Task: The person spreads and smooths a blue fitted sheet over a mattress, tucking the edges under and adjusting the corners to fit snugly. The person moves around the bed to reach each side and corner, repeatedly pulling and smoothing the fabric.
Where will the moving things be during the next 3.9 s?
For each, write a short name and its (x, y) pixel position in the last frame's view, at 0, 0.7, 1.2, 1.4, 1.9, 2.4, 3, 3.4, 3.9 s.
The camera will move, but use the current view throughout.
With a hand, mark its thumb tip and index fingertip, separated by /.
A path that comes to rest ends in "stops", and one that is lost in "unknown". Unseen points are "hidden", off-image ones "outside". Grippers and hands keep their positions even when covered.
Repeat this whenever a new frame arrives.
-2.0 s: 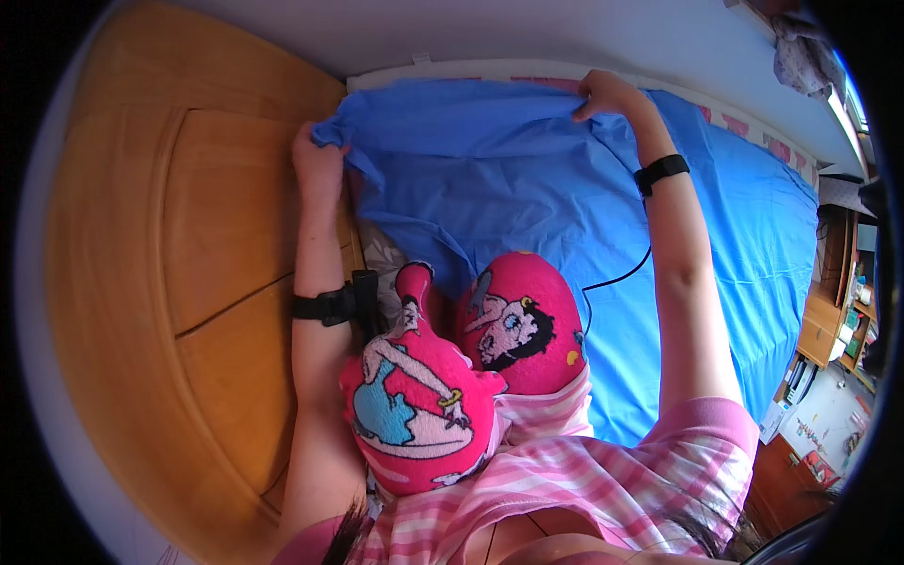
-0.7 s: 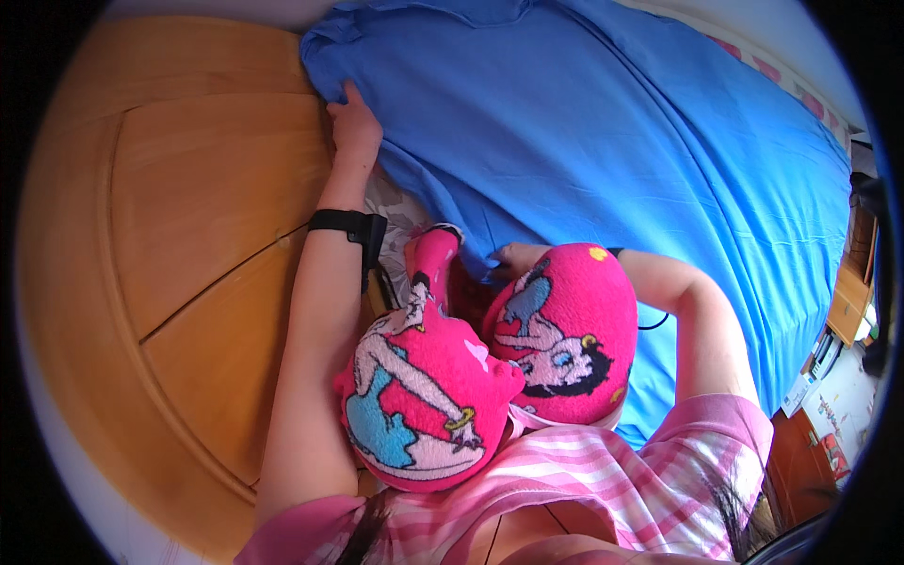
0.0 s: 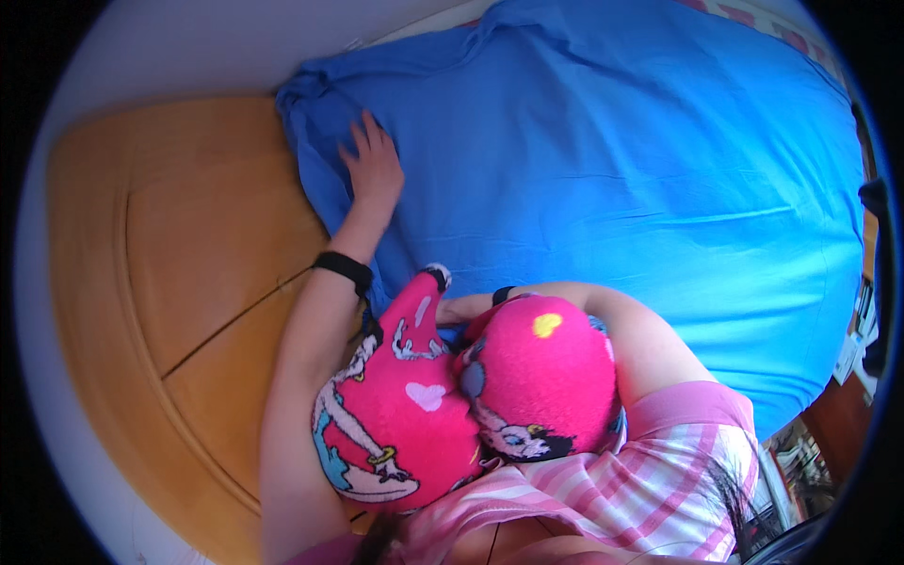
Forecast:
blue fitted sheet: (593, 198) (595, 197) (672, 265) (681, 279) (648, 280) (611, 219) (660, 196) (655, 188) (638, 195)
left hand: (386, 156)/(370, 130) (333, 138)/(322, 124) (477, 311)/(494, 280) (466, 297)/(468, 280) (411, 296)/(417, 287) (388, 297)/(383, 293) (412, 72)/(391, 39) (368, 61)/(357, 63) (341, 95)/(332, 97)
right hand: (409, 301)/(407, 302) (432, 291)/(436, 279) (552, 331)/(552, 313) (554, 332)/(559, 312) (600, 416)/(600, 411) (615, 368)/(611, 360) (632, 20)/outside outside (615, 2)/outside

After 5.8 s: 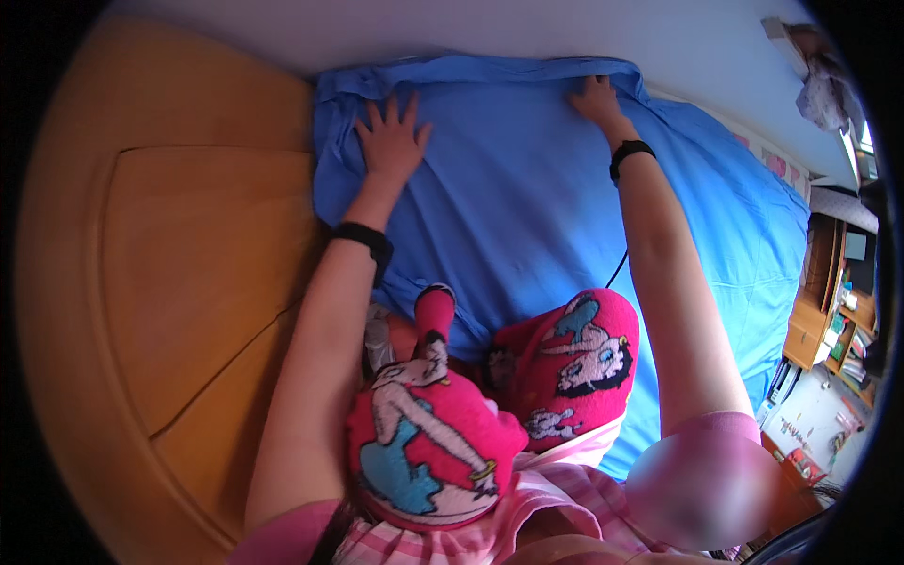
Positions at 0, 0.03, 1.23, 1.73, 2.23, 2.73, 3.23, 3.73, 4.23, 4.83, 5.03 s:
blue fitted sheet: (579, 226) (586, 226) (609, 189) (611, 221) (621, 210) (604, 219) (561, 217) (564, 206) (593, 240) (607, 248) (605, 257)
left hand: (425, 119)/(408, 94) (425, 126)/(407, 99) (330, 250)/(302, 211) (329, 239)/(313, 244) (326, 247)/(323, 223) (365, 248)/(354, 229) (410, 215)/(400, 179) (363, 99)/(342, 68) (377, 121)/(346, 99) (331, 112)/(313, 110) (303, 126)/(298, 120)
right hand: (573, 94)/(584, 68) (572, 93)/(584, 66) (609, 235)/(644, 178) (611, 261)/(639, 248) (683, 257)/(686, 263) (617, 191)/(614, 175) (405, 59)/(394, 37) (505, 85)/(516, 66) (627, 72)/(616, 79) (665, 113)/(657, 106) (681, 146)/(683, 136)

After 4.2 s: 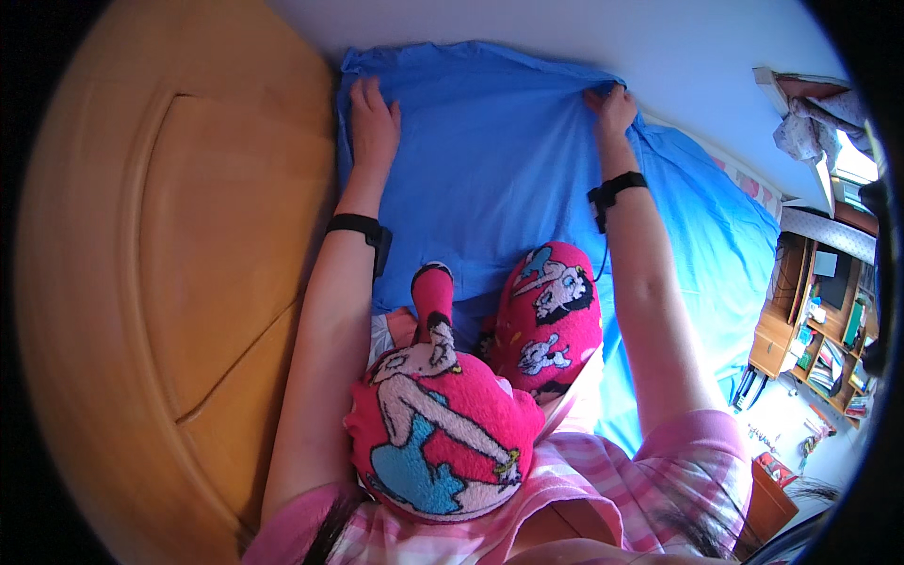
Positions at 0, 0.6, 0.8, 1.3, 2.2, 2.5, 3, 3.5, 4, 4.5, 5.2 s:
blue fitted sheet: (572, 219) (583, 226) (582, 230) (561, 209) (544, 218) (580, 223) (589, 227) (635, 256) (641, 266) (626, 261) (610, 255)
left hand: (397, 99)/(373, 76) (356, 86)/(340, 82) (341, 94)/(336, 88) outside (380, 53)/(383, 34) (435, 98)/(437, 73) (380, 107)/(377, 83) (364, 78)/(339, 72) (356, 48)/(372, 57) (353, 86)/(356, 80) (401, 95)/(389, 79)
right hand: (615, 83)/(605, 88) (643, 120)/(637, 114) (654, 149)/(657, 141) (379, 255)/(393, 232) (366, 303)/(366, 298) (378, 313)/(367, 293) (622, 189)/(638, 192) (687, 157)/(703, 137) (771, 189)/(757, 176) (748, 170)/(750, 172) (620, 135)/(622, 103)

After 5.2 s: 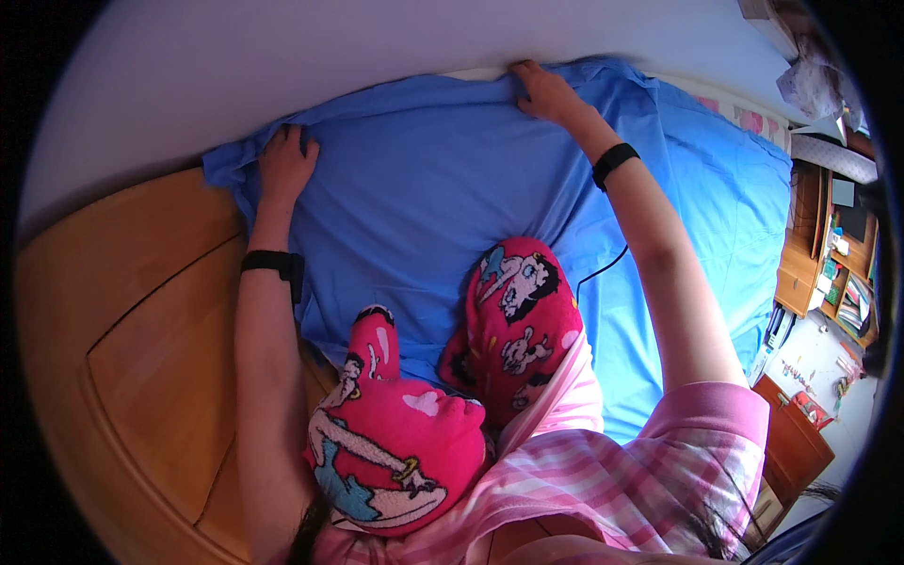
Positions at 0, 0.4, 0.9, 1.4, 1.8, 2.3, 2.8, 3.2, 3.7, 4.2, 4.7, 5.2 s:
blue fitted sheet: (551, 212) (543, 204) (561, 224) (541, 211) (528, 204) (537, 205) (524, 204) (521, 204) (542, 209) (555, 207) (572, 212) (544, 204)
white and pink mattress pad: (727, 110) (724, 106) (712, 104) (702, 100) (700, 95) (707, 97) (700, 94) (695, 91) (697, 94) (704, 99) (702, 98) (697, 98)
left hand: (311, 140)/(298, 130) (314, 138)/(297, 125) (318, 209)/(302, 168) (323, 204)/(310, 191) (256, 150)/(246, 157) (264, 146)/(252, 146) (288, 139)/(272, 122) (349, 145)/(315, 117) (356, 214)/(330, 209) (305, 168)/(294, 169) (369, 254)/(339, 217) (307, 173)/(292, 169)
right hand: (521, 98)/(511, 68) (519, 104)/(506, 74) (551, 137)/(549, 118) (506, 90)/(511, 82) (506, 82)/(517, 78) (489, 94)/(491, 81) (487, 77)/(498, 76) (488, 80)/(497, 72) (523, 105)/(538, 114) (565, 116)/(553, 97) (574, 84)/(570, 71) (590, 61)/(583, 49)

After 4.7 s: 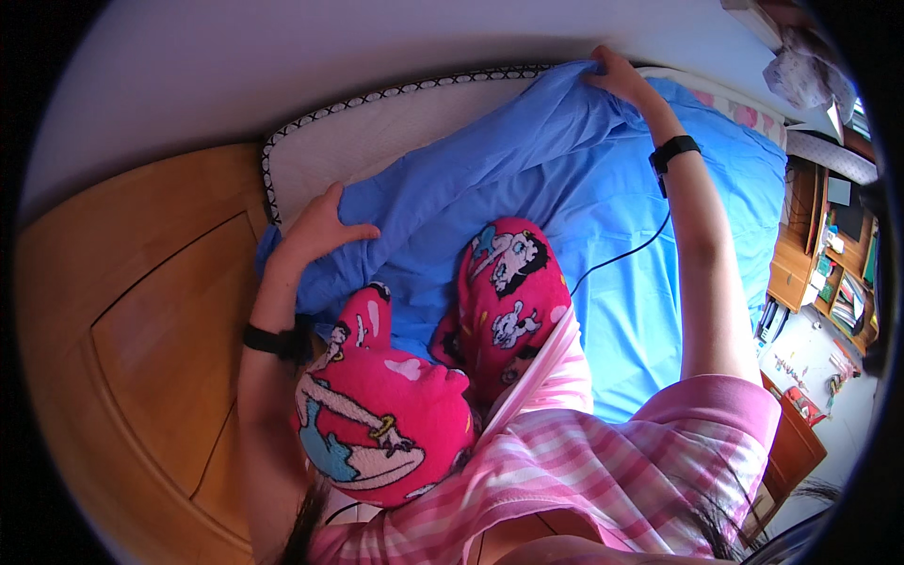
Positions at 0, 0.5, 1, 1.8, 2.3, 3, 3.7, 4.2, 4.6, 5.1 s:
blue fitted sheet: (572, 198) (543, 186) (545, 184) (510, 188) (480, 193) (492, 189) (491, 181) (458, 195) (481, 196) (492, 190)
left hand: (366, 223)/(340, 184) (309, 141)/(296, 136) (333, 166)/(320, 165) (289, 131)/(283, 129) (349, 122)/(339, 102) (340, 112)/(324, 97) (321, 93)/(307, 100) (316, 96)/(312, 108) (318, 101)/(316, 109) (333, 100)/(328, 107)
right hand: (589, 69)/(587, 55) (608, 49)/(601, 36) (661, 37)/(653, 43) (446, 82)/(444, 70) (428, 65)/(442, 58) (420, 65)/(431, 61) (417, 71)/(429, 57) (381, 97)/(366, 79) (381, 99)/(373, 84) (383, 108)/(384, 89)

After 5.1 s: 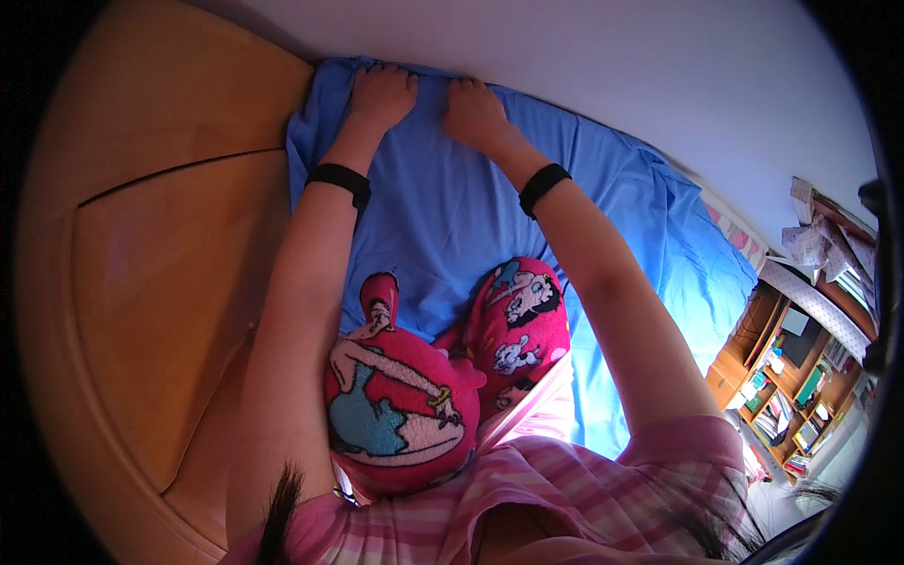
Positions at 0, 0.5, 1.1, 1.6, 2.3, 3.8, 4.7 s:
blue fitted sheet: (508, 226) (508, 228) (484, 221) (474, 223) (550, 241) (550, 241) (624, 363)
left hand: (412, 78)/(398, 81) (415, 87)/(401, 80) (391, 71)/(380, 71) (381, 62)/(365, 48) (397, 103)/(379, 70) (551, 304)/(550, 252) (671, 271)/(674, 252)
right hand: (450, 108)/(458, 91) (454, 99)/(458, 87) (400, 87)/(408, 73) (392, 77)/(405, 72) (578, 256)/(608, 238) (617, 347)/(621, 350) (607, 347)/(606, 351)

